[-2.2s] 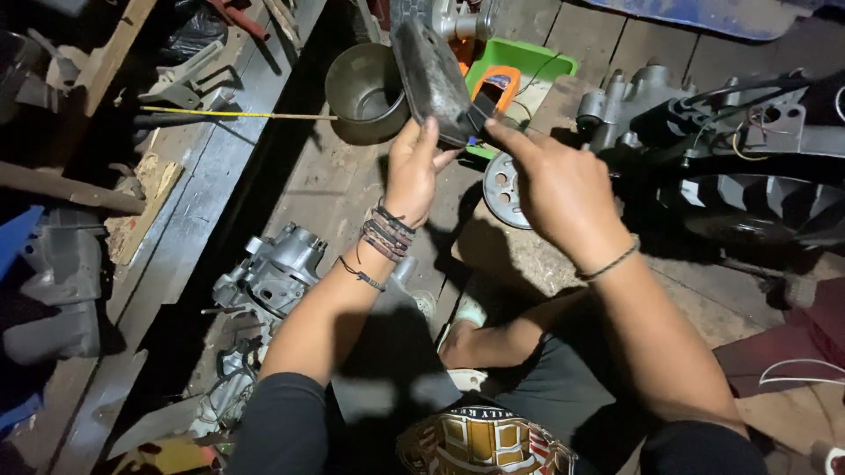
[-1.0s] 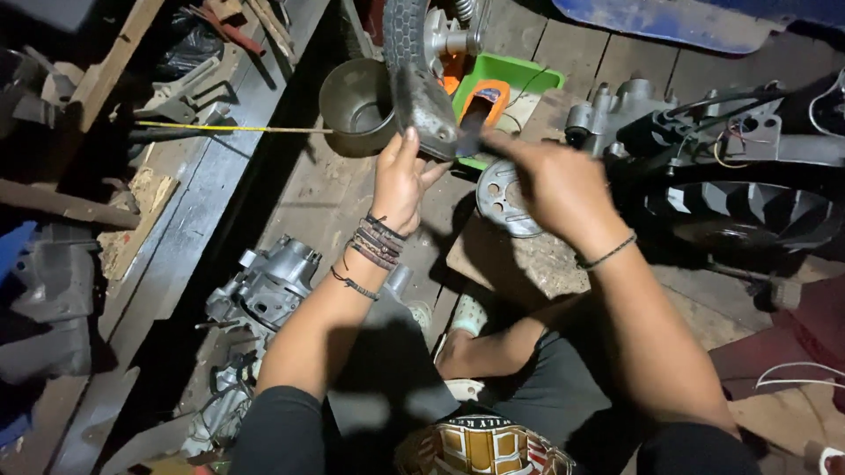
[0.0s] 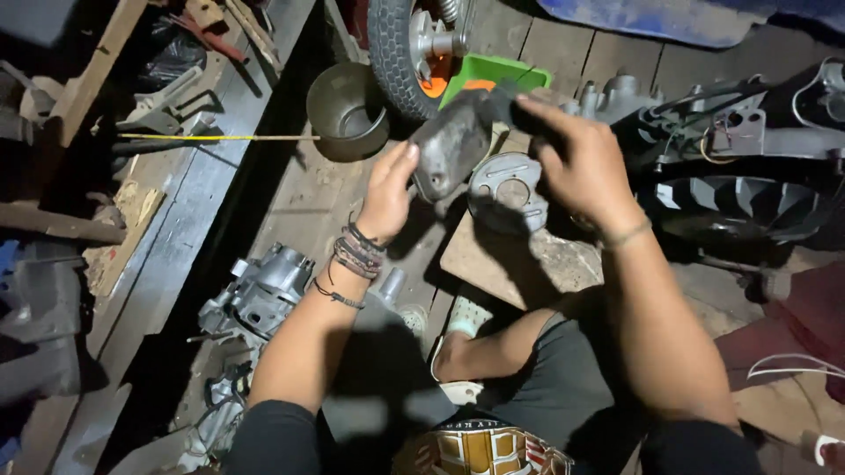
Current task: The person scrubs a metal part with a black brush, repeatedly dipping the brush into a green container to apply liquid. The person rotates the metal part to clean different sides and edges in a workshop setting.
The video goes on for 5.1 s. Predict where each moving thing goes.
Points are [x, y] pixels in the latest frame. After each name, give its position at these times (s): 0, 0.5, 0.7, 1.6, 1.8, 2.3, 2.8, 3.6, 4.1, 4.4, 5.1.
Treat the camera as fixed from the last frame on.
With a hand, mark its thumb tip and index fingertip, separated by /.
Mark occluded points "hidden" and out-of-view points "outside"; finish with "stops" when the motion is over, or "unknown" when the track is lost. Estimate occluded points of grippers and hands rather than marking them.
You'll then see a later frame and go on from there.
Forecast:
gray metal cover: [450, 145] [459, 126] [470, 122] [500, 136] [501, 143] [471, 155] [413, 140] [419, 178] [419, 184] [427, 191] [423, 201]
black brush: [512, 108] [525, 90] [486, 145] [554, 91] [562, 92] [500, 94] [487, 101] [458, 133] [507, 115] [490, 117] [472, 139]
left hand: [414, 147]/[434, 146] [437, 179]/[435, 174] [443, 179]/[434, 191] [483, 196]/[474, 194] [498, 212]/[488, 204] [491, 210]/[432, 121] [411, 169]/[405, 120] [421, 201]/[426, 164] [402, 196]/[410, 165] [410, 195]/[421, 167] [429, 202]/[442, 172]
right hand: [541, 151]/[514, 100] [572, 143]/[534, 90] [530, 175]/[494, 138] [525, 120]/[565, 74] [521, 125]/[577, 73] [465, 171]/[514, 85] [526, 156]/[497, 107] [492, 173]/[461, 128] [557, 167]/[527, 109] [537, 163]/[511, 99] [521, 174]/[492, 119]

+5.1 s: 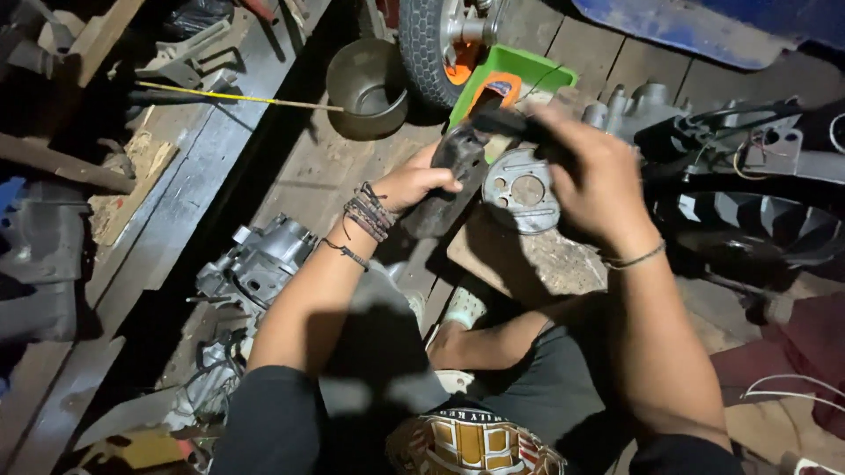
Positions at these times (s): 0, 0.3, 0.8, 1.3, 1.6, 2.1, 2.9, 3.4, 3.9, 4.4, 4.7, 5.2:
gray metal cover: [446, 185] [444, 181] [453, 181] [460, 153] [459, 149] [457, 140] [473, 151] [474, 147] [463, 140] [469, 144] [472, 144] [455, 160]
black brush: [508, 125] [540, 110] [528, 118] [502, 128] [499, 125] [507, 128] [513, 129] [510, 127] [514, 126] [504, 125] [565, 104] [520, 128]
left hand: [453, 186]/[469, 157] [447, 177]/[457, 150] [469, 184]/[474, 152] [480, 177]/[472, 108] [478, 172]/[470, 101] [480, 165]/[453, 99] [480, 176]/[468, 112] [479, 176]/[474, 110] [493, 165]/[465, 102] [477, 166]/[471, 105] [508, 171]/[475, 105] [442, 121]/[440, 106]
right hand: [554, 167]/[533, 106] [545, 154]/[557, 81] [534, 139]/[536, 132] [518, 150]/[518, 139] [513, 151]/[512, 138] [521, 156]/[520, 147] [511, 157]/[517, 146] [510, 160]/[518, 142] [516, 161]/[519, 135] [502, 162]/[508, 128] [558, 128]/[565, 93] [523, 155]/[523, 123]

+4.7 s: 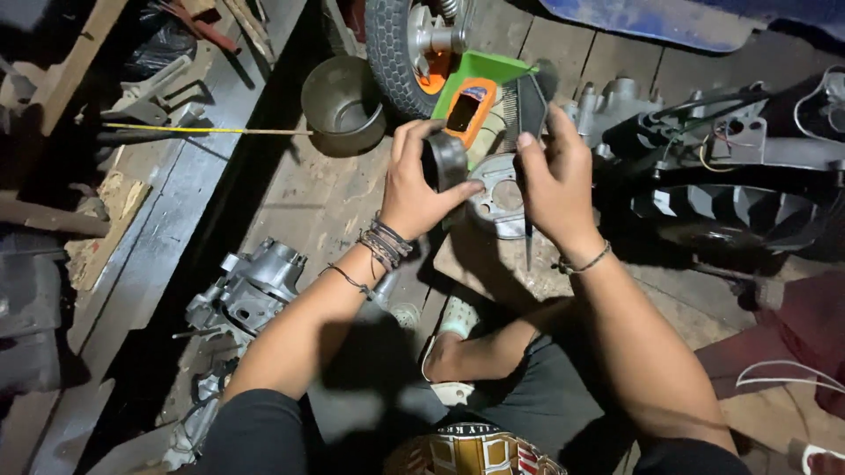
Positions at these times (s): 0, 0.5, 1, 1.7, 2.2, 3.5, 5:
gray metal cover: [445, 161] [433, 176] [442, 172] [424, 186] [427, 175] [433, 161] [413, 167]
black brush: [531, 116] [489, 143] [481, 144] [468, 162] [464, 164] [479, 156] [500, 141]
left hand: [483, 185]/[445, 122] [416, 138]/[413, 124] [467, 184]/[448, 125] [432, 176]/[438, 123] [448, 192]/[452, 126] [453, 178]/[449, 121] [442, 201]/[427, 118]
right hand: [527, 141]/[530, 105] [495, 169]/[492, 137] [488, 176]/[479, 139] [488, 187]/[471, 159] [490, 181]/[473, 153] [507, 179]/[486, 142] [529, 165]/[516, 133]

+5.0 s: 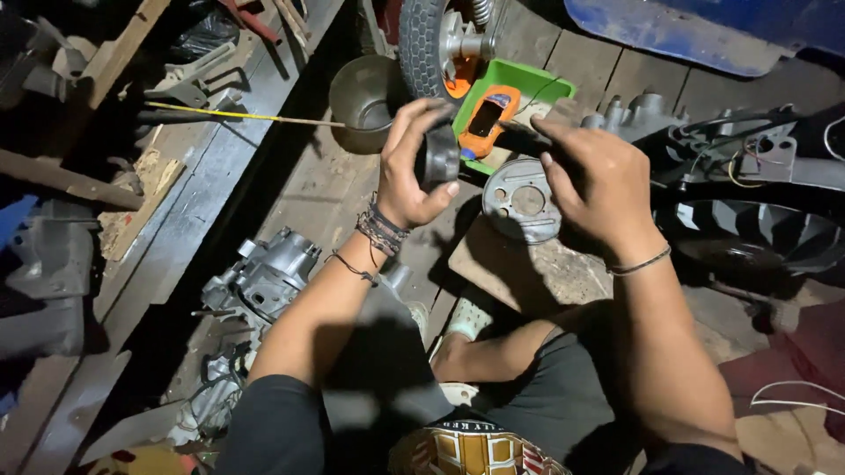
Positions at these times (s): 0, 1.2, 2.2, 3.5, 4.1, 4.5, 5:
gray metal cover: [440, 156] [438, 149] [463, 178] [450, 193] [457, 195] [456, 193] [458, 209]
black brush: [526, 136] [507, 135] [496, 157] [488, 181] [503, 147] [508, 133] [511, 154]
left hand: [465, 191]/[456, 109] [456, 182]/[420, 88] [483, 226]/[456, 108] [427, 144]/[458, 111] [435, 142]/[468, 117] [422, 127]/[472, 117] [449, 140]/[488, 136]
right hand: [552, 161]/[542, 129] [533, 155]/[527, 123] [518, 172]/[515, 159] [512, 178]/[518, 194] [520, 149]/[526, 191] [527, 140]/[537, 149] [537, 169]/[521, 140]

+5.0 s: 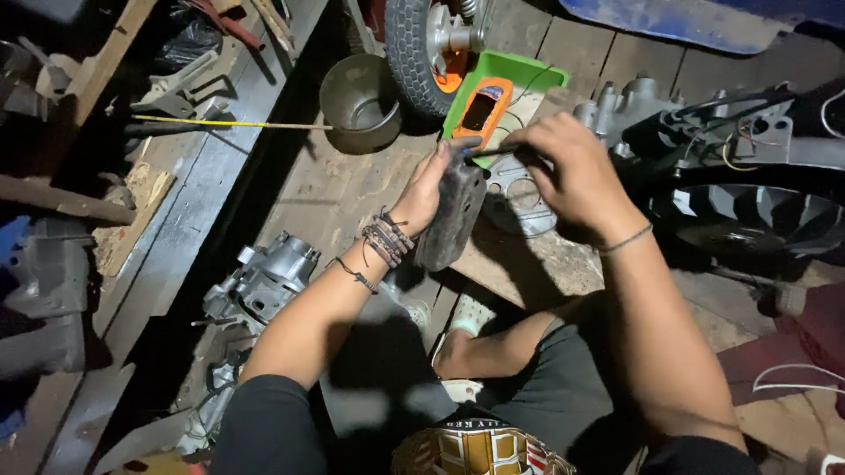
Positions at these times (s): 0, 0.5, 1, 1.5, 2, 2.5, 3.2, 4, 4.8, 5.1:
gray metal cover: [452, 211] [441, 196] [450, 177] [441, 172] [471, 173] [473, 148] [460, 129] [490, 137] [482, 166] [481, 169]
black brush: [502, 153] [484, 158] [522, 144] [539, 109] [484, 130] [537, 108] [531, 96] [511, 137] [506, 155] [515, 135]
left hand: [439, 143]/[479, 136] [437, 149]/[457, 126] [467, 172]/[455, 111] [411, 109]/[420, 102] [438, 121]/[447, 136] [419, 128]/[426, 106] [419, 117]/[440, 107] [467, 126]/[464, 107] [468, 140]/[466, 147] [469, 141]/[467, 144]
right hand: [529, 167]/[510, 139] [517, 167]/[504, 150] [547, 162]/[547, 137] [535, 136]/[556, 101] [466, 189]/[501, 119] [520, 138]/[537, 92] [542, 137]/[544, 104] [525, 154]/[517, 122] [537, 173]/[523, 153] [550, 169]/[542, 136]

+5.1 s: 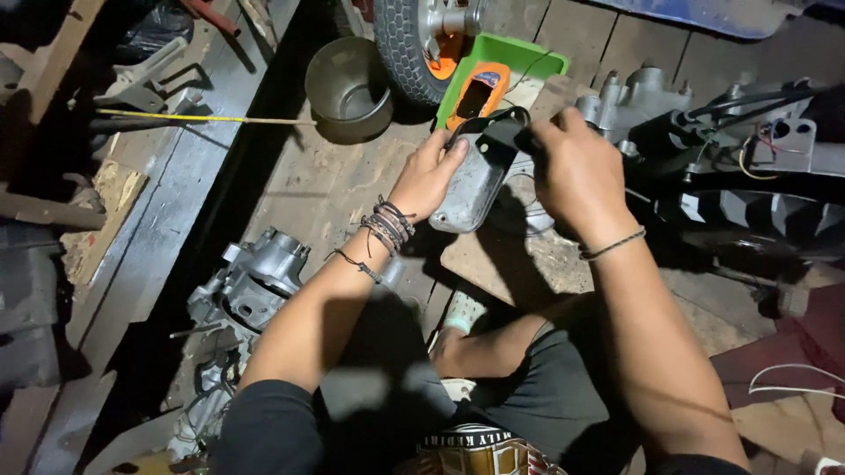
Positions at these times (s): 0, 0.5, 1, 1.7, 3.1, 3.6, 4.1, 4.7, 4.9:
gray metal cover: [477, 172] [467, 144] [432, 118] [417, 115] [467, 172] [463, 180] [473, 186] [452, 193] [453, 201]
black brush: [511, 135] [486, 137] [451, 174] [447, 185] [483, 145] [481, 147] [497, 143] [484, 143] [473, 155]
left hand: [464, 144]/[461, 145] [446, 130]/[447, 126] [397, 121]/[404, 101] [381, 121]/[391, 104] [447, 135]/[454, 136] [447, 140]/[453, 140] [448, 142]/[463, 141] [425, 131]/[438, 144] [428, 141]/[439, 143]
right hand: [548, 171]/[540, 136] [527, 155]/[510, 142] [488, 201]/[480, 179] [481, 210]/[470, 180] [517, 171]/[502, 145] [522, 172]/[509, 151] [527, 164]/[517, 142] [525, 166]/[510, 145] [517, 174]/[500, 153]

